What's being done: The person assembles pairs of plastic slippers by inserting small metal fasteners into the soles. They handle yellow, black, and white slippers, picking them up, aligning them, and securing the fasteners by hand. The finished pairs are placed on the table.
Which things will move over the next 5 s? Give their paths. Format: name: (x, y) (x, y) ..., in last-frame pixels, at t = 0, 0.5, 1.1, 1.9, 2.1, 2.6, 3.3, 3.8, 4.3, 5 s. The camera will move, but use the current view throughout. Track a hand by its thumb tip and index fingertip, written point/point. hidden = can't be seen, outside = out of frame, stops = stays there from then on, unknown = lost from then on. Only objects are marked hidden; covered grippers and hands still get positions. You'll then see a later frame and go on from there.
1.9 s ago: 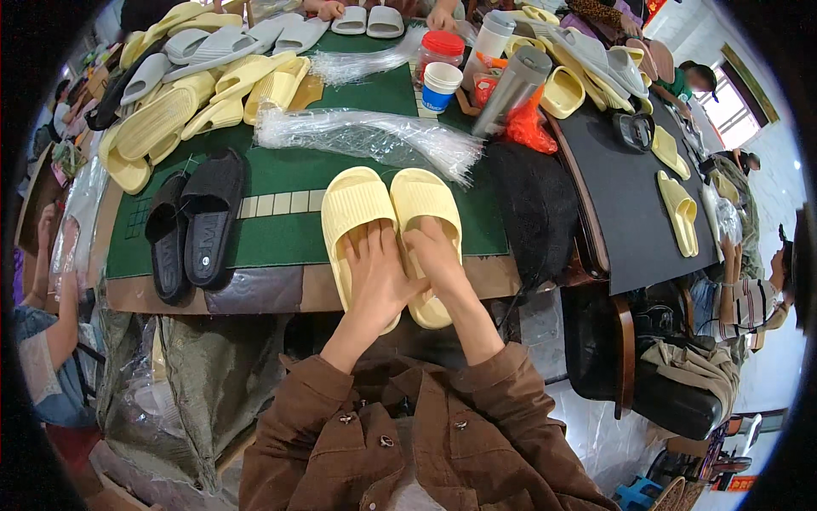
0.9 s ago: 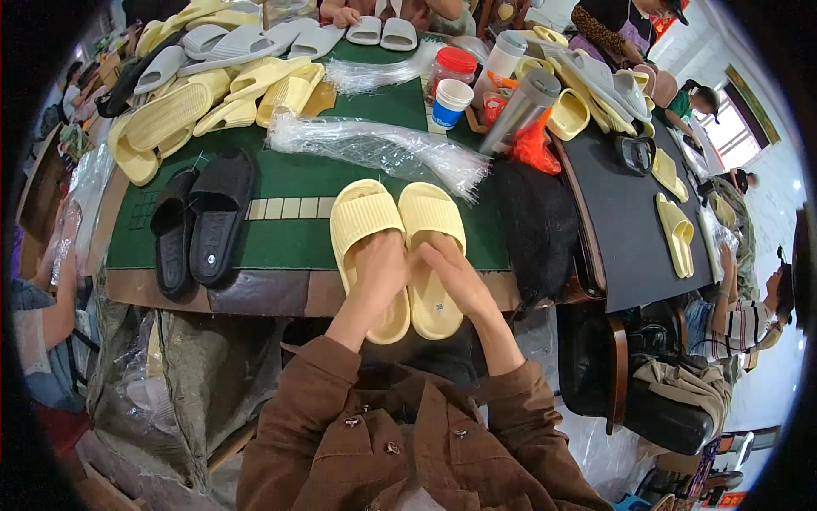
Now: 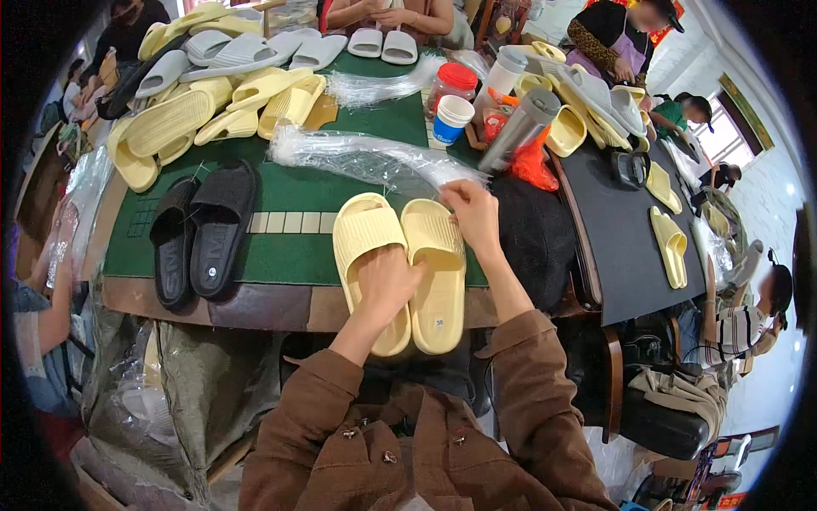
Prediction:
yellow slipper: (371, 270) (372, 269) (375, 280) (375, 280) (375, 280) (375, 280) (375, 280) (375, 280) (375, 280) (350, 262)
yellow slipper: (435, 272) (433, 273) (432, 278) (432, 278) (432, 278) (432, 278) (432, 278) (432, 278) (432, 278) (419, 271)
yellow slipper: hidden hidden hidden hidden hidden hidden (639, 263) (639, 263) (625, 259) (620, 263)
yellow slipper: (669, 248) (669, 248) (669, 248) (669, 248) (669, 248) (669, 248) (669, 248) (669, 248) (650, 248) (641, 254)
thin clear plastic tie: (442, 192) (381, 184) (393, 187) (396, 188) (399, 186) (395, 188) (397, 189) (385, 193) hidden hidden
left hand: (423, 260)/(399, 254) (420, 261)/(396, 251) (399, 212)/(398, 192) (395, 195)/(391, 194) (394, 194)/(391, 195) (391, 196)/(387, 195) (392, 196)/(390, 194) (381, 198)/(385, 176) (402, 227)/(418, 212) (400, 282)/(391, 248)
right hand: (448, 192)/(444, 185) (384, 182)/(387, 186) (399, 183)/(396, 189) (413, 187)/(404, 177) (415, 187)/(409, 171) (404, 187)/(401, 180) (412, 181)/(408, 180) (548, 175)/(541, 176) (653, 269)/(662, 258) (639, 253)/(646, 248)

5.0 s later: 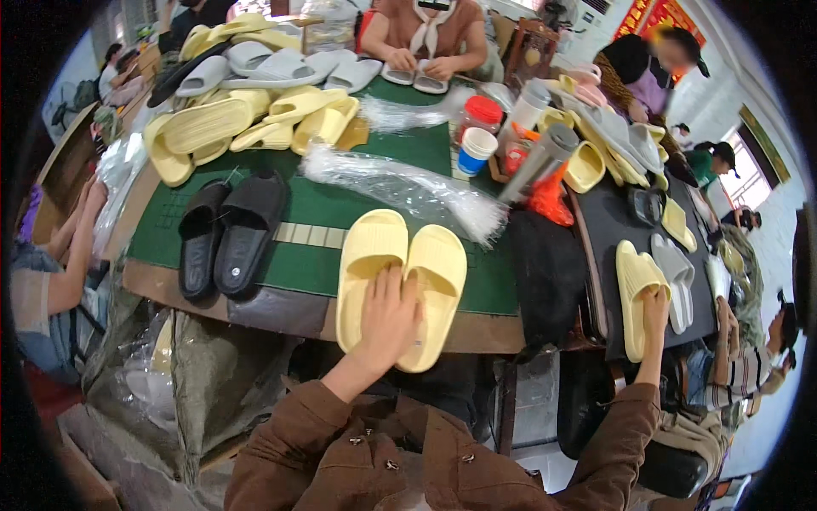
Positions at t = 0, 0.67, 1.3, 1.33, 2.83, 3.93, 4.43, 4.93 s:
yellow slipper: (369, 278) (203, 235) stops
yellow slipper: (433, 294) (248, 235) stops
yellow slipper: (631, 300) (621, 300) (380, 292) (380, 293) (389, 288) stops
yellow slipper: (651, 291) (644, 282) (439, 278) (438, 279) (447, 280) stops
thin clear plastic tie: hidden hidden hidden hidden (476, 229) (382, 394) (414, 318) (418, 316)
left hand: (414, 302)/(408, 270) (228, 238)/(229, 217) (359, 293)/(349, 250) (365, 296)/(355, 251) (380, 287)/(381, 248) (338, 252)/(356, 242) (402, 315)/(416, 314) (402, 314)/(414, 312)
right hand: (650, 290)/(657, 286) (643, 292)/(647, 283) (421, 281)/(430, 259) (423, 284)/(430, 259) (479, 235)/(478, 228) (409, 392)/(403, 396) (436, 299)/(423, 300) (425, 297)/(410, 293)

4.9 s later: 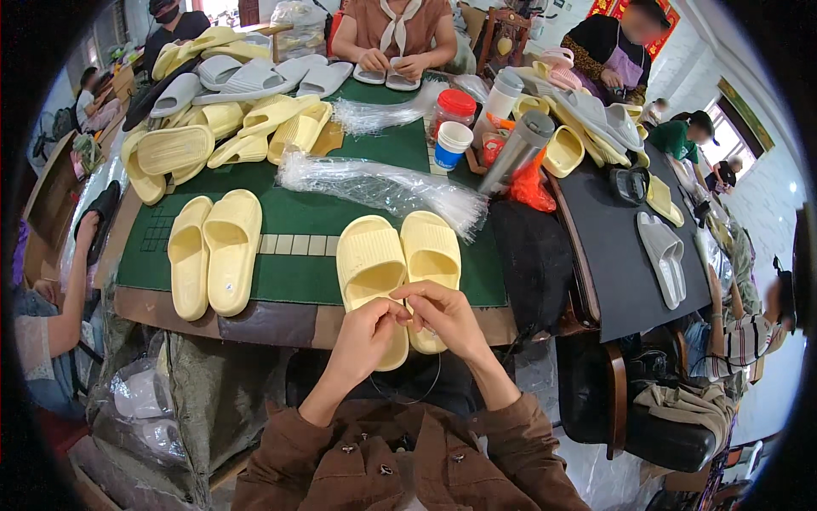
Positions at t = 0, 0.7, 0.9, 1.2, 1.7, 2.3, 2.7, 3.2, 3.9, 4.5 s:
thin clear plastic tie: (406, 317) (407, 298) hidden hidden hidden (408, 215) (402, 218) (401, 211) stops
left hand: (390, 316)/(401, 313) (384, 319)/(379, 297) (402, 311)/(377, 274) (428, 316)/(393, 265) (413, 281)/(390, 269) (418, 271)/(391, 267) (419, 272)/(393, 266) (415, 274)/(393, 264) (420, 276)/(396, 270) (405, 293)/(396, 275)
right hand: (412, 297)/(396, 295) (431, 283)/(427, 276) (418, 275)/(420, 264) (411, 262)/(411, 258) (414, 265)/(415, 265) (408, 214)/(422, 212) (406, 214)/(417, 212) (403, 201)/(405, 205) (401, 201)/(398, 203) (400, 205)/(398, 205)

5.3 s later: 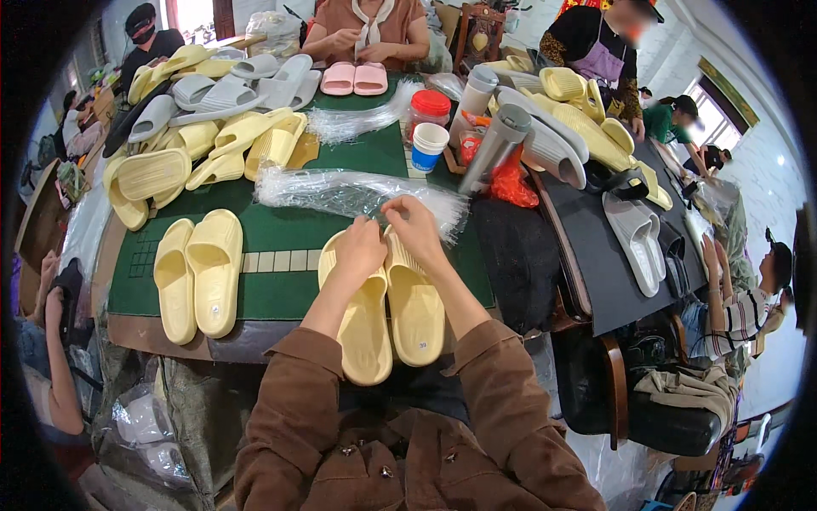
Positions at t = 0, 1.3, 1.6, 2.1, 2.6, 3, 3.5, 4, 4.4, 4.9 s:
yellow slipper: (360, 309) (360, 309) (360, 309) (360, 309) (360, 309) (360, 309) (360, 309) (354, 301) (357, 299) (201, 285)
yellow slipper: (415, 296) (415, 296) (415, 296) (415, 296) (415, 296) (415, 296) (415, 296) (415, 296) (418, 293) (246, 269)
light grey slipper: (632, 243) (632, 243) (632, 243) (632, 243) (628, 244) (586, 273) (599, 270) (593, 271) stops
light grey slipper: (648, 245) (648, 245) (648, 245) (648, 245) (648, 245) (648, 245) (648, 245) (623, 257) stops
left hand: (378, 233)/(375, 233) (367, 217)/(366, 216) (366, 224)/(369, 219) (376, 229)/(379, 228) (378, 229)/(381, 229) (379, 230)/(381, 230) (371, 227)/(378, 221) (387, 327)/(388, 296) (401, 310)/(395, 278) (227, 284)/(229, 259)
right hand: (389, 212)/(387, 209) (382, 212)/(382, 209) (447, 182)/(444, 180) (642, 243)/(648, 240) (626, 248)/(631, 246) (589, 302)/(593, 297) (602, 294)/(607, 291) (612, 266)/(626, 255) (618, 253)/(621, 241) (617, 256)/(622, 241)

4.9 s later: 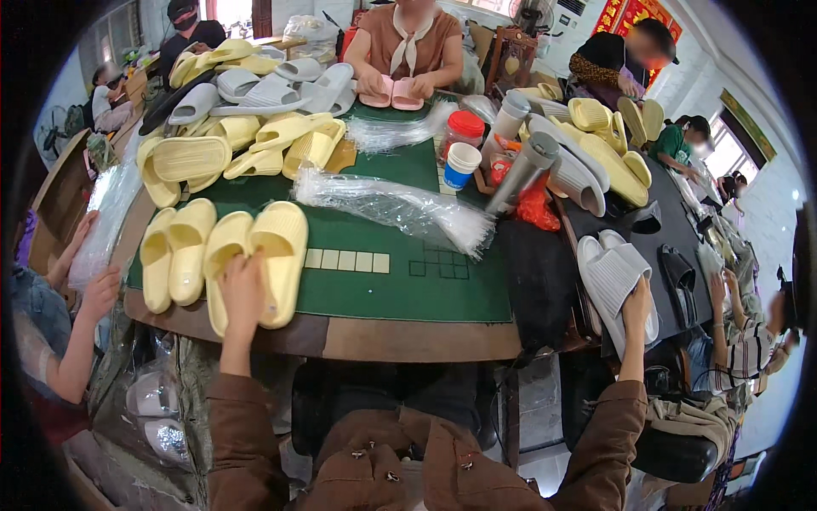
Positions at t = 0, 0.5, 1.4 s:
yellow slipper: (230, 271) (206, 262) (206, 262)
yellow slipper: (277, 262) (251, 251) (250, 252)
light grey slipper: (605, 293) (605, 300) (389, 316)
light grey slipper: (631, 278) (630, 280) (446, 292)
left hand: (255, 274)/(260, 250) (265, 276)/(260, 249) (329, 301)/(324, 277)
right hand: (630, 285)/(636, 271) (631, 292)/(633, 277) (416, 296)/(429, 286)

